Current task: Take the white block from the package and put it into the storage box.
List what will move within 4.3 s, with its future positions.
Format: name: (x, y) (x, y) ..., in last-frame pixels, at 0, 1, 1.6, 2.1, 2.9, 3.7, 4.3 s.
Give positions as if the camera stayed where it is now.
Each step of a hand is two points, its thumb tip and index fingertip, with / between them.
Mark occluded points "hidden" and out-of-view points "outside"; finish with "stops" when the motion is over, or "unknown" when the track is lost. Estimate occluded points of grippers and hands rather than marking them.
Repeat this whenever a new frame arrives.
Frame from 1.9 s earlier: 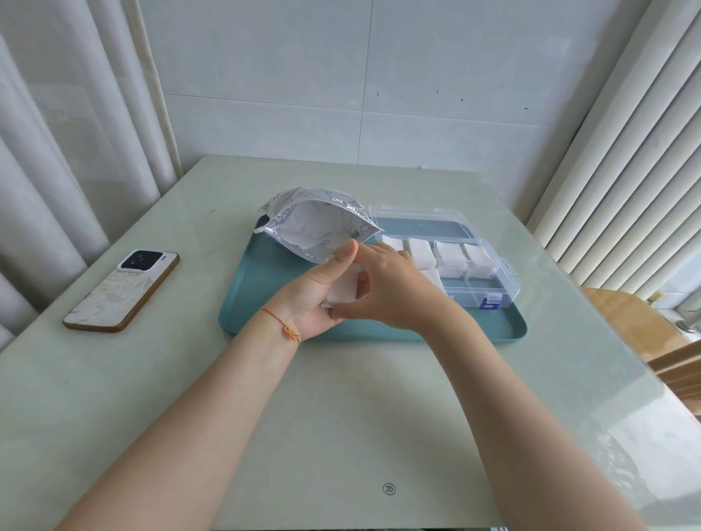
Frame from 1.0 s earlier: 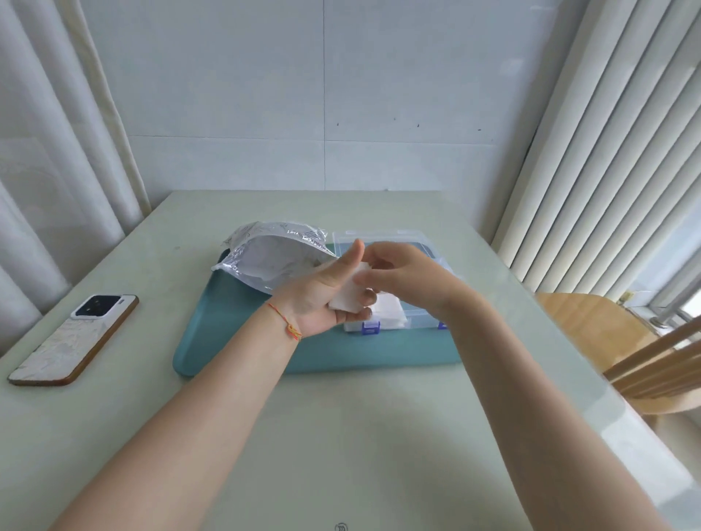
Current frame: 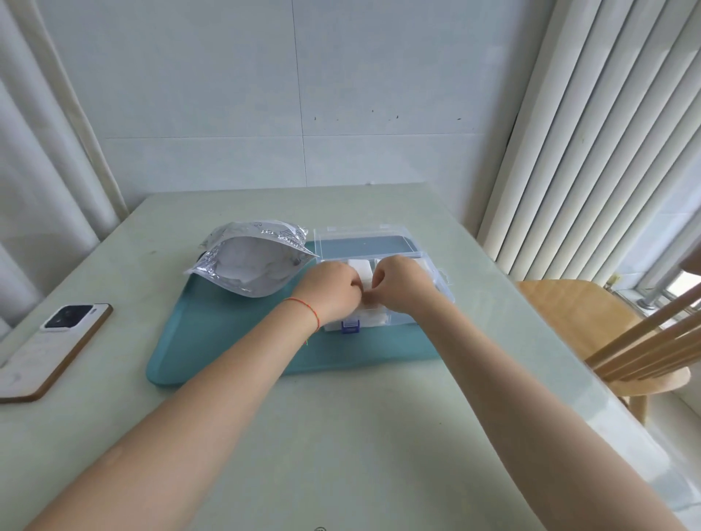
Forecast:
silver foil pouch: (252, 256) (241, 252) (252, 219) (252, 216) (254, 235) (250, 247) (253, 249)
left hand: (348, 285)/(360, 291) (201, 270)/(213, 248) (198, 243)/(212, 221) (198, 238)/(212, 216) (209, 246)/(221, 232) (238, 279)/(247, 271) (239, 265)/(237, 271)
right hand: (372, 296)/(380, 298) (279, 249)/(265, 237) (247, 235)/(260, 217) (243, 225)/(248, 224) (273, 257)/(270, 249) (288, 274)/(273, 259) (285, 277)/(293, 259)

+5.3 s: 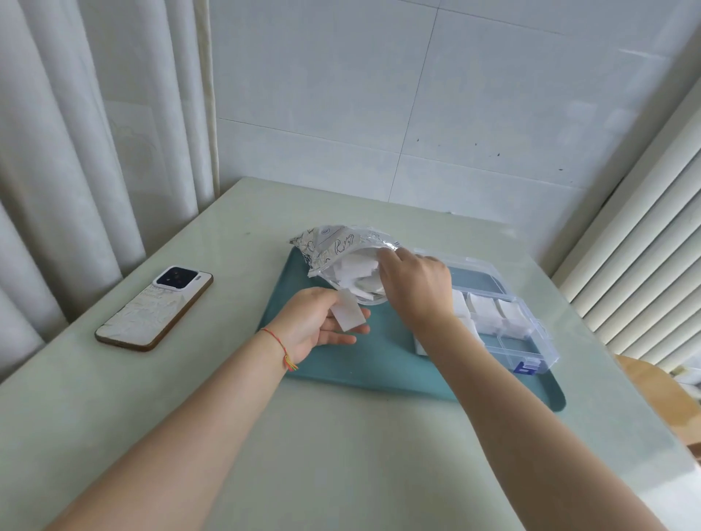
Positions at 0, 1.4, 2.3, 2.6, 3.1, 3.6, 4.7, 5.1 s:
stack of white pads: (348, 312) (382, 299) (366, 301) (387, 319) (390, 321) (374, 303) (378, 306) (382, 298)
left hand: (342, 297)/(358, 299) (362, 257)/(386, 280) (354, 293)/(366, 289) (374, 304)/(391, 307) (380, 306)/(392, 306) (370, 310)/(380, 298) (378, 319)/(384, 305) (369, 294)/(388, 290)
right hand: (403, 296)/(396, 284) (406, 305)/(406, 307) (437, 277)/(437, 285) (410, 309)/(405, 306) (411, 308)/(407, 306) (428, 284)/(430, 299) (430, 284)/(428, 285) (405, 291)/(412, 302)

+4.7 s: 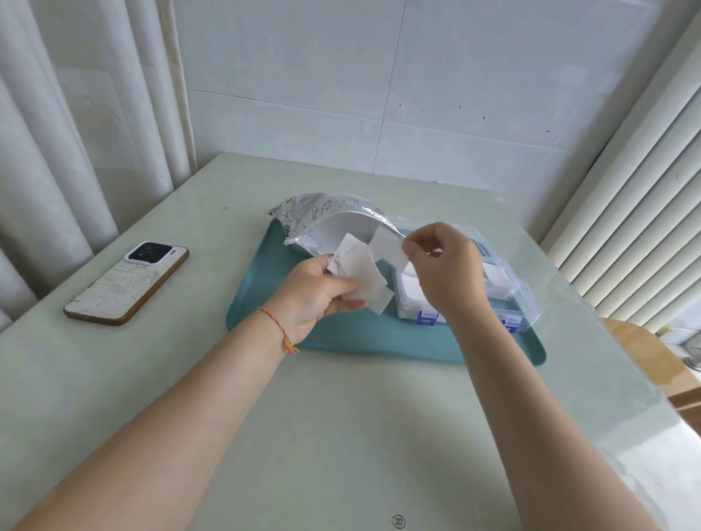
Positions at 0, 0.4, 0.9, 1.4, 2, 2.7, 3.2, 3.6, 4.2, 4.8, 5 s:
stack of white pads: (357, 270) (360, 261) (352, 262) (357, 271) (368, 279) (364, 287) (364, 273) (370, 267) (386, 252) stops
left hand: (358, 283)/(363, 269) (346, 258)/(366, 253) (349, 265)/(360, 256) (346, 269)/(363, 266) (364, 290)/(374, 281) (358, 288)/(375, 283) (361, 273)/(381, 263) (373, 246)/(398, 244) (410, 239)/(420, 229) (434, 240)/(427, 232) (425, 230)/(425, 226)
right hand: (408, 245)/(407, 246) (382, 253)/(390, 263) (387, 266)/(388, 252) (401, 252)/(390, 245) (387, 256)/(381, 253) (396, 247)/(387, 245) (375, 245)/(378, 259) (345, 291)/(372, 212) (370, 284)/(383, 184) (378, 277)/(398, 174) (380, 278)/(397, 173)

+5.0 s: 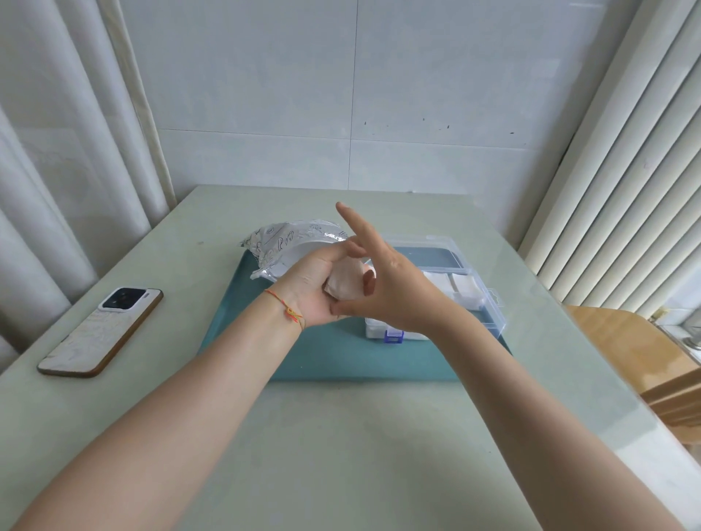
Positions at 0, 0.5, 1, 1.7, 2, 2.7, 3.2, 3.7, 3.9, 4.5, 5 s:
stack of white pads: (346, 280) (325, 290) (328, 277) (355, 302) (355, 305) (389, 274) (406, 269) (389, 276) (378, 275) (384, 278) (366, 272)
left hand: (376, 256)/(379, 250) (355, 263)/(351, 260) (355, 273)/(357, 264) (385, 302)/(393, 275) (382, 310)/(398, 284) (414, 286)/(420, 281) (397, 267)/(403, 265) (409, 255)/(406, 265) (399, 249)/(401, 268) (384, 251)/(404, 272) (381, 241)/(385, 268)
right hand: (338, 306)/(342, 205) (314, 313)/(320, 213) (315, 304)/(318, 220) (346, 269)/(343, 263) (343, 261)/(340, 257) (404, 275)/(392, 269) (419, 262)/(421, 276) (403, 261)/(404, 267) (399, 260)/(399, 261) (394, 268)/(412, 279) (402, 261)/(399, 271)

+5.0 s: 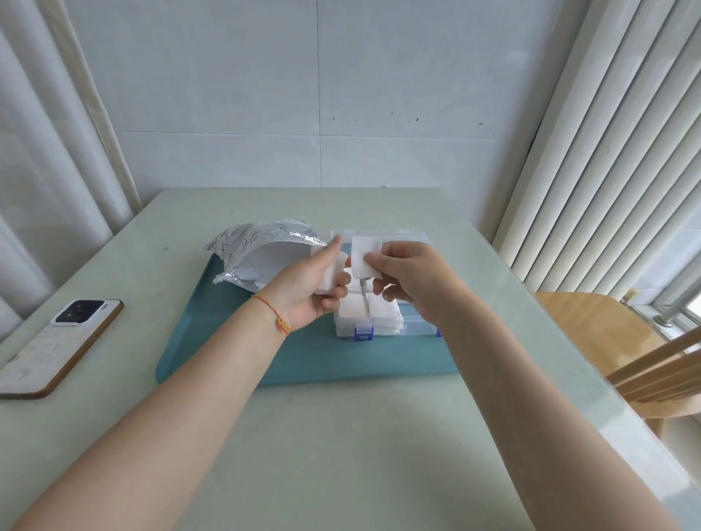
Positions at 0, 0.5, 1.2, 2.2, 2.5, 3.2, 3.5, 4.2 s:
stack of white pads: (332, 270) (339, 272) (367, 267) (378, 267) (389, 292) (416, 302) (416, 318) (410, 316)
left hand: (345, 238)/(350, 265) (334, 269)/(344, 266) (353, 263)/(364, 263) (362, 267)/(374, 268) (356, 287)/(367, 290) (388, 300)/(398, 304) (380, 299)/(405, 309) (348, 256)/(351, 271)
right hand: (367, 257)/(365, 267) (369, 256)/(365, 262) (369, 258)/(384, 268) (382, 263)/(387, 273) (389, 288)/(400, 280) (419, 300)/(423, 298) (421, 304)/(417, 301) (397, 264)/(391, 272)

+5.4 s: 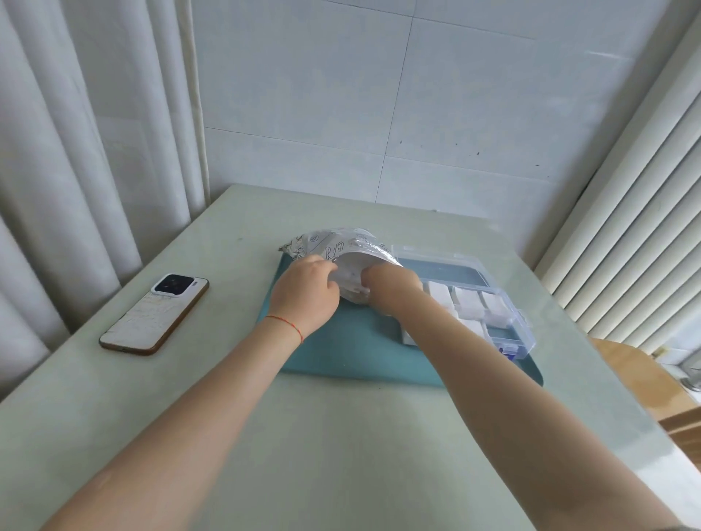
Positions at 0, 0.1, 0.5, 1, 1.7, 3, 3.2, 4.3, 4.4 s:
stack of white pads: hidden hidden (376, 278) (405, 286) (382, 306) (374, 284) (375, 280) (388, 300) (385, 300)
single white pad: hidden hidden hidden (393, 343) (393, 343) (392, 330) (404, 299) hidden hidden
left hand: (323, 278)/(333, 262) (324, 278)/(333, 262) (350, 284)/(355, 256) (394, 286)/(397, 290) (401, 299)/(415, 292) (388, 298)/(392, 290) (412, 286)/(400, 284) (391, 250)/(419, 279) (390, 250)/(412, 275)
right hand: (380, 296)/(371, 286) (375, 288)/(369, 284) (398, 277)/(392, 279) (408, 291)/(410, 282) (413, 270)/(398, 277) (388, 337)/(397, 328) (399, 313)/(406, 308) (387, 297)/(394, 294) (380, 296)/(391, 268)

